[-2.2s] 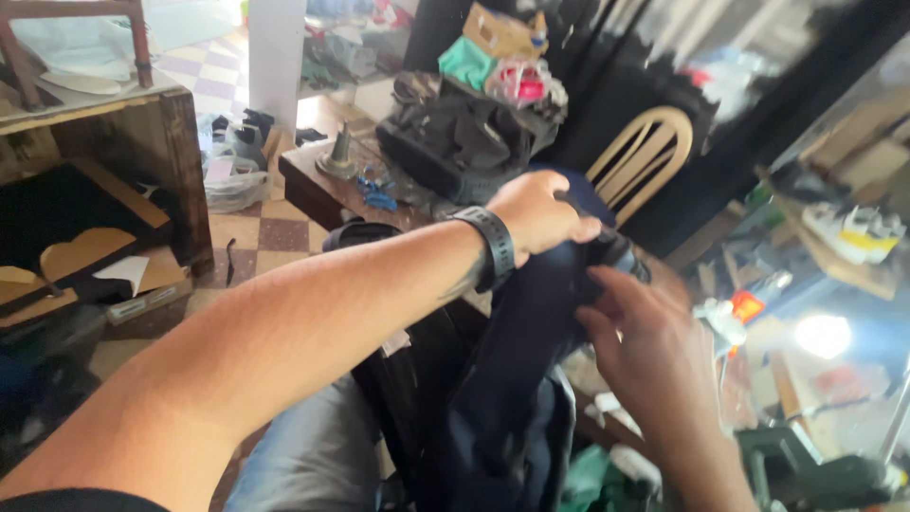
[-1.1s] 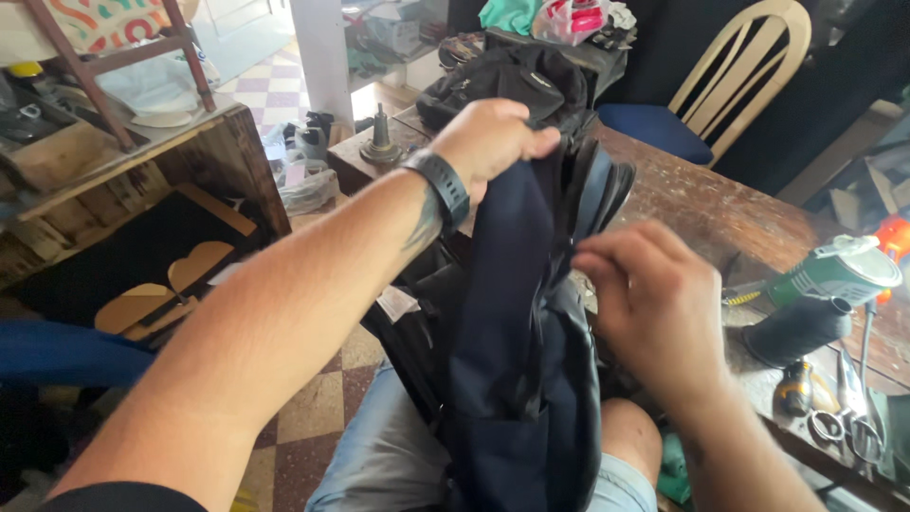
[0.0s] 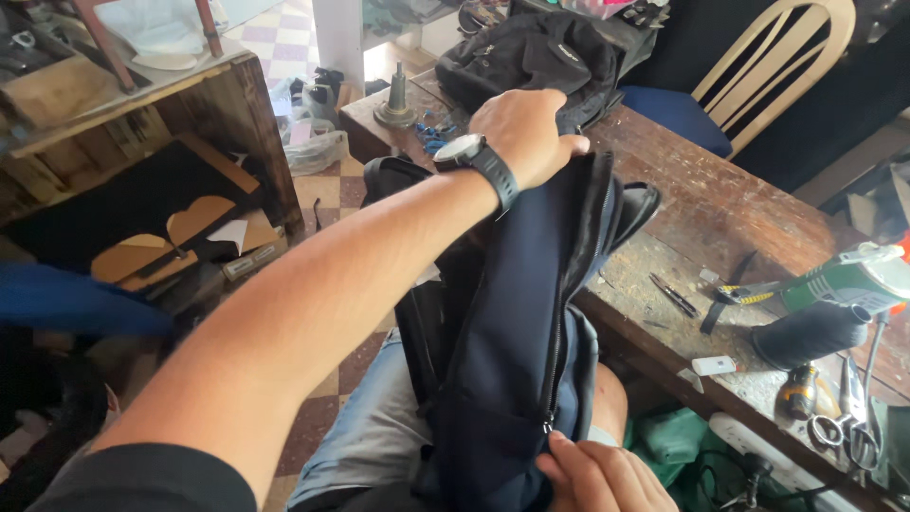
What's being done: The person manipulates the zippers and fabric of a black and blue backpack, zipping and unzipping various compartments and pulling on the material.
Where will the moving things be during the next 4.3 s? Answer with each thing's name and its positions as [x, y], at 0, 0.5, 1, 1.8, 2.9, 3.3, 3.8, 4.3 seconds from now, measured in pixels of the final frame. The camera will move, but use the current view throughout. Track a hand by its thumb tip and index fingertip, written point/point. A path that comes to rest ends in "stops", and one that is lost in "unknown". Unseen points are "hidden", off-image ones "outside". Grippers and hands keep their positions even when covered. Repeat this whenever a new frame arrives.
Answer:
black and navy blue backpack: [509, 320] [501, 330] [483, 318] [489, 302] [467, 303] stops
zipper slider with black pull tab: [549, 428] [535, 434] [522, 425] [543, 382] [519, 410] [520, 395] [527, 396] [533, 398]
left hand: [588, 140]/[555, 115] [619, 196]/[560, 215] [556, 160]/[545, 190] [519, 372]/[516, 384] [505, 405]/[507, 398] [511, 380]/[503, 397] [509, 378]/[499, 390] [506, 396]/[502, 406]
right hand: [541, 439]/[552, 438] [533, 450]/[538, 442] [519, 445]/[525, 435] [543, 391]/[544, 382] [528, 429]/[526, 415] [527, 413]/[518, 406] [538, 414]/[517, 419] [531, 403]/[537, 398]

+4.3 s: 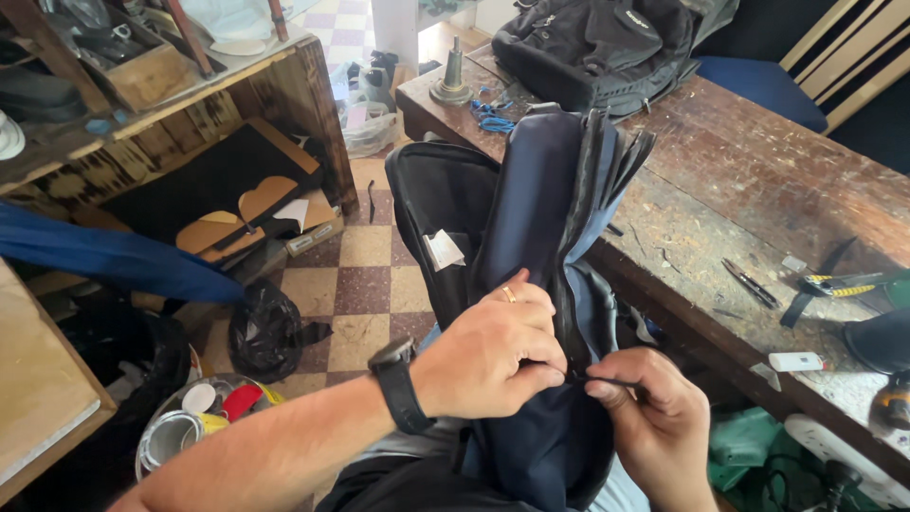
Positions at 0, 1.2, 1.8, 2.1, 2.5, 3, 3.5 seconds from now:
zipper slider with black pull tab: [590, 377] [561, 373] [563, 370] [564, 369] [573, 359] [561, 368] [563, 363]
left hand: [562, 373]/[558, 383] [549, 361]/[545, 375] [575, 358]/[538, 370] [584, 320]/[523, 333] [556, 360]/[547, 373] [542, 349]/[540, 362] [539, 347]/[545, 365]
right hand: [588, 382]/[594, 377] [573, 375]/[566, 373] [559, 389]/[563, 400] [559, 379]/[563, 377] [581, 363]/[582, 355] [562, 383]/[560, 379] [562, 370]/[566, 357]

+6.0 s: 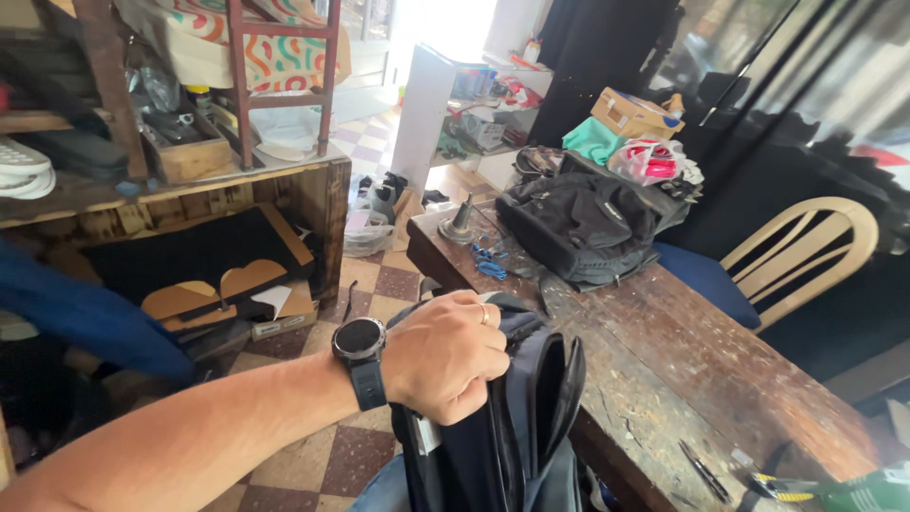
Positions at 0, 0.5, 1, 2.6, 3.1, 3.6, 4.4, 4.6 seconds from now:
black and navy blue backpack: [505, 420] [480, 415] [494, 466] [490, 441] [498, 431] [491, 450] [500, 454] [499, 453]
left hand: [477, 378]/[465, 378] [487, 327]/[489, 337] [525, 362]/[514, 345] outside outside outside outside outside

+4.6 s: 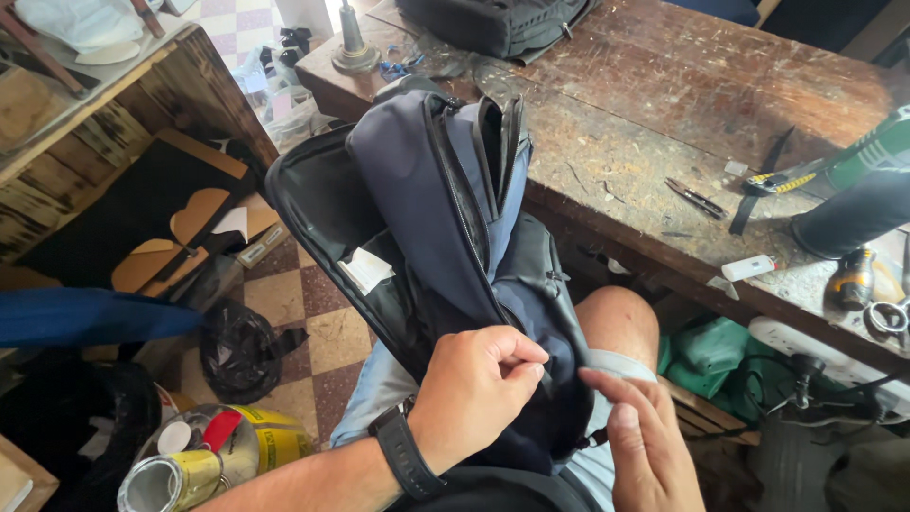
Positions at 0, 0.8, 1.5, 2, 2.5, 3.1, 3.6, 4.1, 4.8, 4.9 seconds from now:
zipper slider with black pull tab: [594, 437] [572, 421] [576, 415] [569, 418] [568, 415] [573, 409] stops
right hand: [625, 407]/[588, 381] [575, 433]/[583, 405] [557, 416]/[586, 383] [554, 416]/[578, 374] [554, 418]/[590, 363] [566, 409]/[592, 356] [570, 408]/[596, 350] [570, 404]/[580, 359] [567, 394]/[572, 362] [566, 393]/[572, 362]

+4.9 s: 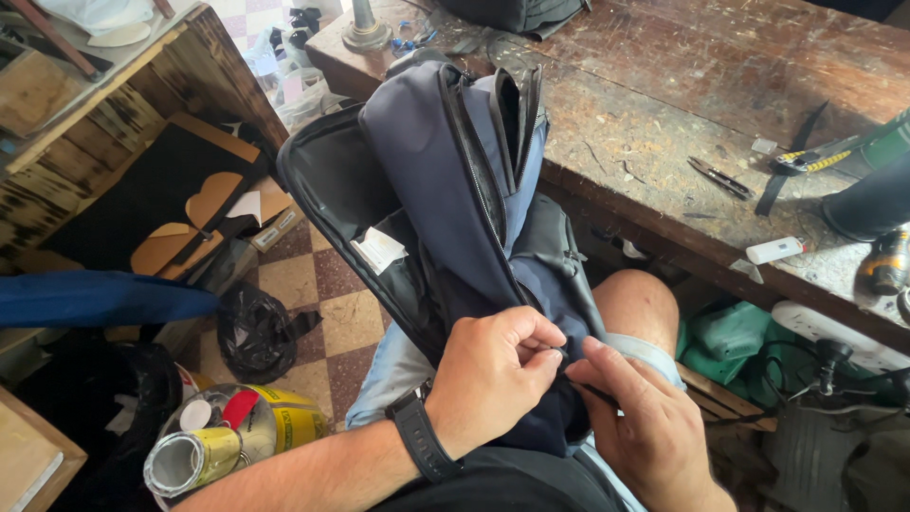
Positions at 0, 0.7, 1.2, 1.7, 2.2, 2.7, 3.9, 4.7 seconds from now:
left hand: [552, 355]/[562, 346] [557, 349]/[569, 346] [560, 351]/[568, 344] [563, 352]/[569, 349] [562, 351]/[568, 347] [559, 353]/[565, 348] [543, 358]/[569, 351] [542, 388]/[563, 355]
right hand: [584, 377]/[591, 346] [574, 366]/[584, 366] [582, 386]/[641, 376] [576, 388]/[636, 379] [570, 383]/[626, 375] [571, 382]/[622, 376] [560, 380]/[608, 358] [571, 371]/[601, 344]

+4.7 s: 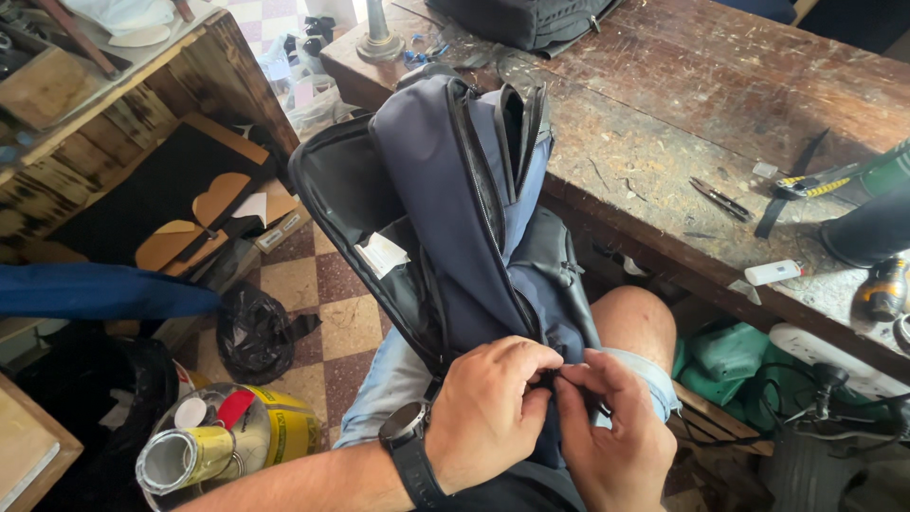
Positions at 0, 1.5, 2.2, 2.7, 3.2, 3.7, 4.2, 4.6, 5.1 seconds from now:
black and navy blue backpack: [464, 263] [459, 269] [464, 268] [459, 272] [452, 272] [446, 271] [444, 268] [452, 263] [456, 265]
zipper slider with black pull tab: [580, 393] [555, 352] [560, 350] [558, 351] [540, 348] [527, 343] [538, 343] [549, 345] [558, 345]
left hand: [536, 395]/[557, 364] [544, 387]/[525, 414] [538, 360]/[529, 365] [514, 357]/[504, 365] [495, 338]/[513, 346] [502, 345]/[504, 356] [501, 343]/[495, 356] [496, 341]/[533, 349] [528, 345]/[538, 346]
right hand: [565, 381]/[595, 355] [563, 367]/[569, 362] [571, 364]/[571, 348] [566, 364]/[566, 346] [546, 360]/[550, 345] [536, 357]/[539, 343] [545, 353]/[549, 340] [554, 351]/[560, 336] [567, 359]/[572, 340]

